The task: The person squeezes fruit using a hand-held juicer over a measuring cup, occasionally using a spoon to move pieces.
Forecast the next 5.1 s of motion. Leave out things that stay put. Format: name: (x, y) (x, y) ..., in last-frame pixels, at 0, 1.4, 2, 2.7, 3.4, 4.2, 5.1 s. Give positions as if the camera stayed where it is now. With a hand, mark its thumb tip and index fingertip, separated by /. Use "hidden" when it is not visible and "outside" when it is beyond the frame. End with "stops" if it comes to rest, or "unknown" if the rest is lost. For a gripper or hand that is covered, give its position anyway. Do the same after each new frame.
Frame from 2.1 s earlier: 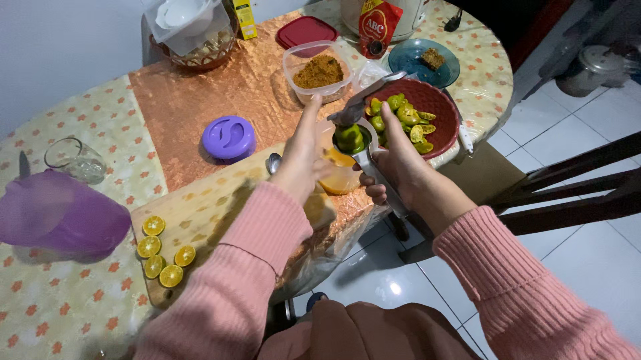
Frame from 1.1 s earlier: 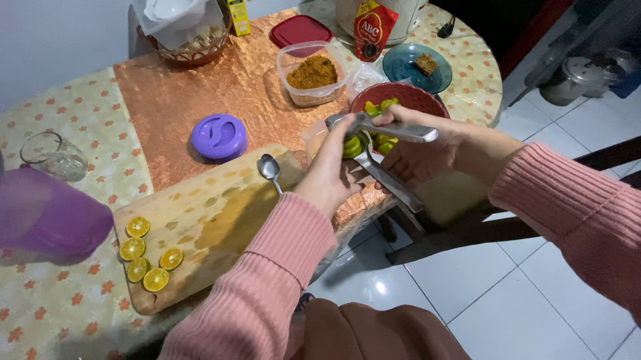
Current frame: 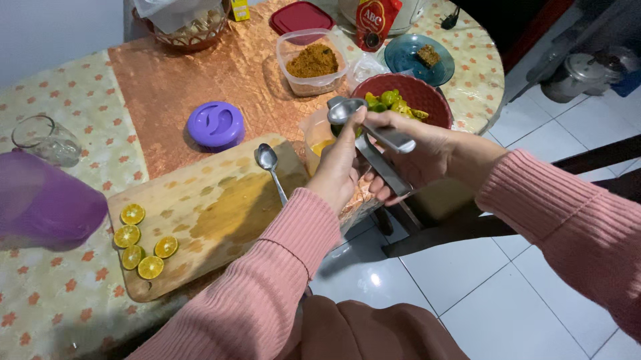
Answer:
metal hand-held citrus juicer: (367, 138) (356, 153) (355, 154) (353, 154) (357, 148) (370, 146) (357, 141)
left hand: (358, 113)/(368, 133) (343, 150)/(377, 148) (345, 151)/(371, 150) (342, 152)/(370, 152) (347, 145)/(359, 150) (325, 148)/(332, 144) (298, 161)/(306, 160)
right hand: (372, 115)/(368, 170) (355, 173)/(375, 183) (356, 175)/(373, 181) (357, 175)/(376, 176) (363, 172)/(371, 173) (360, 171)/(361, 167) (361, 175)/(367, 172)

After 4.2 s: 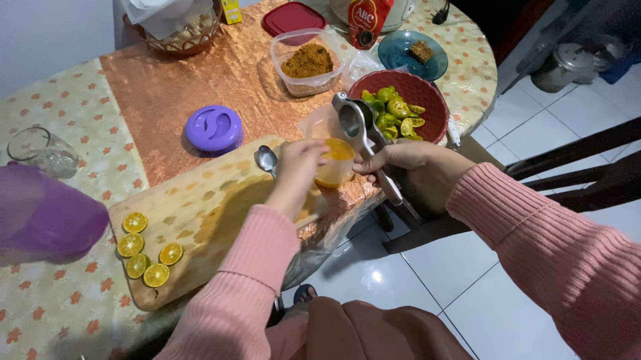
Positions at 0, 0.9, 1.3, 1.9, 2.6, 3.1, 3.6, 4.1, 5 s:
metal hand-held citrus juicer: (364, 143) (351, 139) (349, 141) (353, 139) (356, 144) (365, 150) (341, 120) (334, 118) (330, 117)
squeezed green citrus half: hidden hidden hidden hidden hidden (345, 141) (336, 110) (331, 101) (342, 137)
left hand: (319, 148)/(325, 143) (293, 162)/(301, 161) (295, 164)/(303, 163) (298, 165)/(305, 166) (314, 156)/(312, 138) (334, 133)/(339, 124) (322, 90)/(321, 102) (334, 105)/(318, 87) (334, 141)/(337, 131)
right hand: (356, 168)/(356, 164) (356, 172)/(362, 169) (357, 175)/(361, 170) (363, 175)/(368, 169) (350, 165)/(352, 167) (372, 123)/(349, 171) (358, 159)/(355, 175) (348, 162)/(346, 176) (347, 162)/(344, 175)

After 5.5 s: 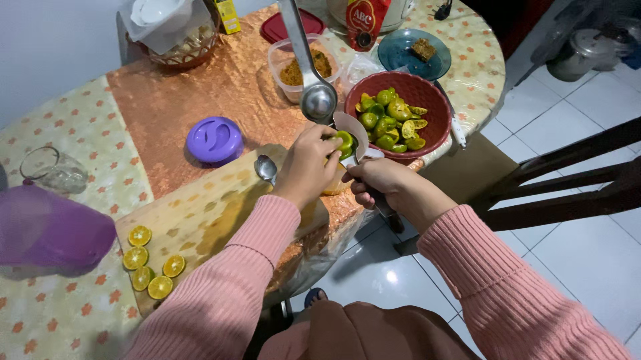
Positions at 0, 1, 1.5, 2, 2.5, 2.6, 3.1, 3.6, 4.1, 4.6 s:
metal hand-held citrus juicer: (327, 123) (218, 198) (223, 202) (253, 175) (305, 143) (311, 141) (318, 139) (315, 139) (319, 136) (323, 133)
green citrus half with yellow flesh: (173, 265) (173, 265) (172, 268) (218, 204) (308, 165) (315, 163) (328, 169) (325, 171) (332, 167) (342, 160)
squeezed green citrus half: (343, 140) (239, 207) (242, 211) (270, 187) (328, 160) (333, 160) (345, 156) (338, 157) stops
flattened green citrus peel: (345, 151) (244, 217) (247, 221) (273, 198) (327, 173) (333, 173) (341, 171) (337, 171) (340, 169) (341, 167)
left hand: (338, 152)/(341, 139) (167, 276)/(155, 274) (188, 260)/(175, 260) (237, 194)/(226, 183) (315, 161)/(301, 152) (321, 163)/(307, 150) (334, 176)/(338, 152) (332, 173)/(332, 153) (332, 175)/(336, 150) (343, 168)/(345, 139)
right hand: (349, 172)/(345, 180) (263, 229)/(266, 240) (268, 237)/(268, 246) (291, 219)/(291, 227) (336, 191)/(333, 203) (340, 191)/(337, 203) (347, 186)/(343, 200) (344, 188)/(341, 201) (347, 187)/(342, 198) (350, 186)/(343, 195)

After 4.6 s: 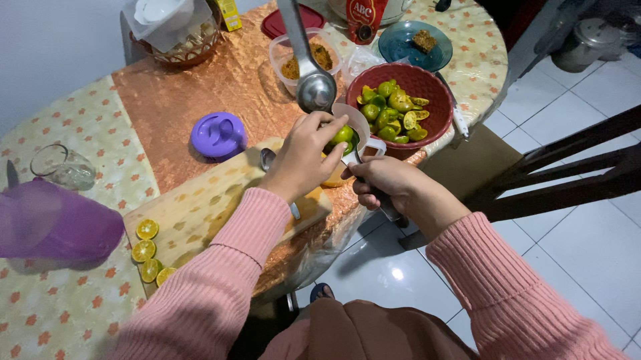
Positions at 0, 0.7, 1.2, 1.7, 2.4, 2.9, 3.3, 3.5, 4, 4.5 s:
metal hand-held citrus juicer: (324, 115) (329, 111) (329, 114) (332, 112) (345, 117) (345, 117) (344, 116) (344, 115) (349, 122) (345, 120)
squeezed green citrus half: (342, 142) (344, 141) (343, 141) (348, 133) (358, 136) (361, 135) hidden hidden hidden hidden
left hand: (344, 148)/(346, 119) (334, 123)/(334, 115) (329, 117)/(301, 101) (334, 116)/(312, 80) (341, 123)/(332, 108) (361, 144)/(338, 110) (359, 137)/(334, 111) (356, 136)/(332, 111) (347, 141)/(337, 103) (346, 138)/(340, 108)
right hand: (351, 168)/(345, 177) (350, 161)/(346, 174) (352, 161)/(349, 173) (355, 161)/(351, 172) (356, 161)/(353, 171) (356, 160)/(354, 172) (356, 161)/(354, 172) (355, 160)/(356, 172) (365, 121)/(357, 168) (364, 125)/(355, 171)

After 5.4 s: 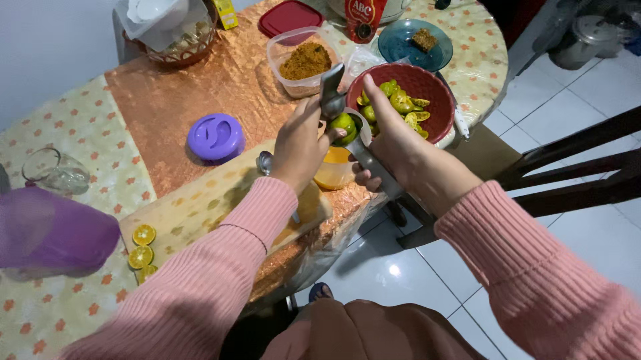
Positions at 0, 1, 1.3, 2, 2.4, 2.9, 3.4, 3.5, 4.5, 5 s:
metal hand-held citrus juicer: (349, 135) (363, 134) (359, 131) (362, 143) (366, 145) (355, 135) (335, 138) (341, 136) (351, 129) (352, 128)
green citrus half with yellow flesh: (343, 125) (349, 132) (350, 129) (353, 127) (352, 129) (336, 130) (328, 132) hidden hidden hidden
left hand: (341, 132)/(331, 107) (343, 110)/(363, 139) (343, 103)/(376, 131) (334, 133)/(390, 128) (335, 137)/(389, 129) (337, 147)/(375, 152) (340, 146)/(327, 100) (349, 153)/(339, 107) (354, 152)/(352, 119) (347, 147)/(351, 122)
right hand: (373, 80)/(348, 146) (360, 117)/(361, 144) (350, 110)/(356, 132) (368, 153)/(393, 163) (363, 153)/(394, 152) (369, 150)/(397, 128) (363, 142)/(350, 109) (366, 141)/(359, 113) (370, 143)/(367, 122) (364, 141)/(366, 126)

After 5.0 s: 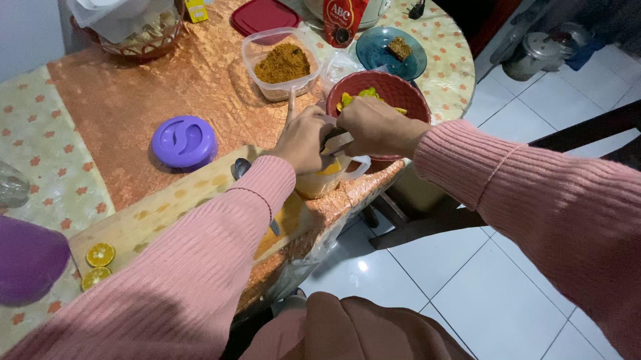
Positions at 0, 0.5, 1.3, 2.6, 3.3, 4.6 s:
metal hand-held citrus juicer: (335, 139) (338, 142) (336, 142) (343, 150) stops
left hand: (329, 157)/(333, 132) (322, 157)/(333, 138) (321, 163)/(324, 130) (316, 147)/(335, 135) (313, 155)/(315, 105) (308, 182)/(277, 122)
right hand: (348, 152)/(349, 138) (352, 155)/(350, 150) (364, 162)/(363, 120) (351, 187)/(365, 180) (349, 183)/(359, 185) (349, 185)/(355, 188)

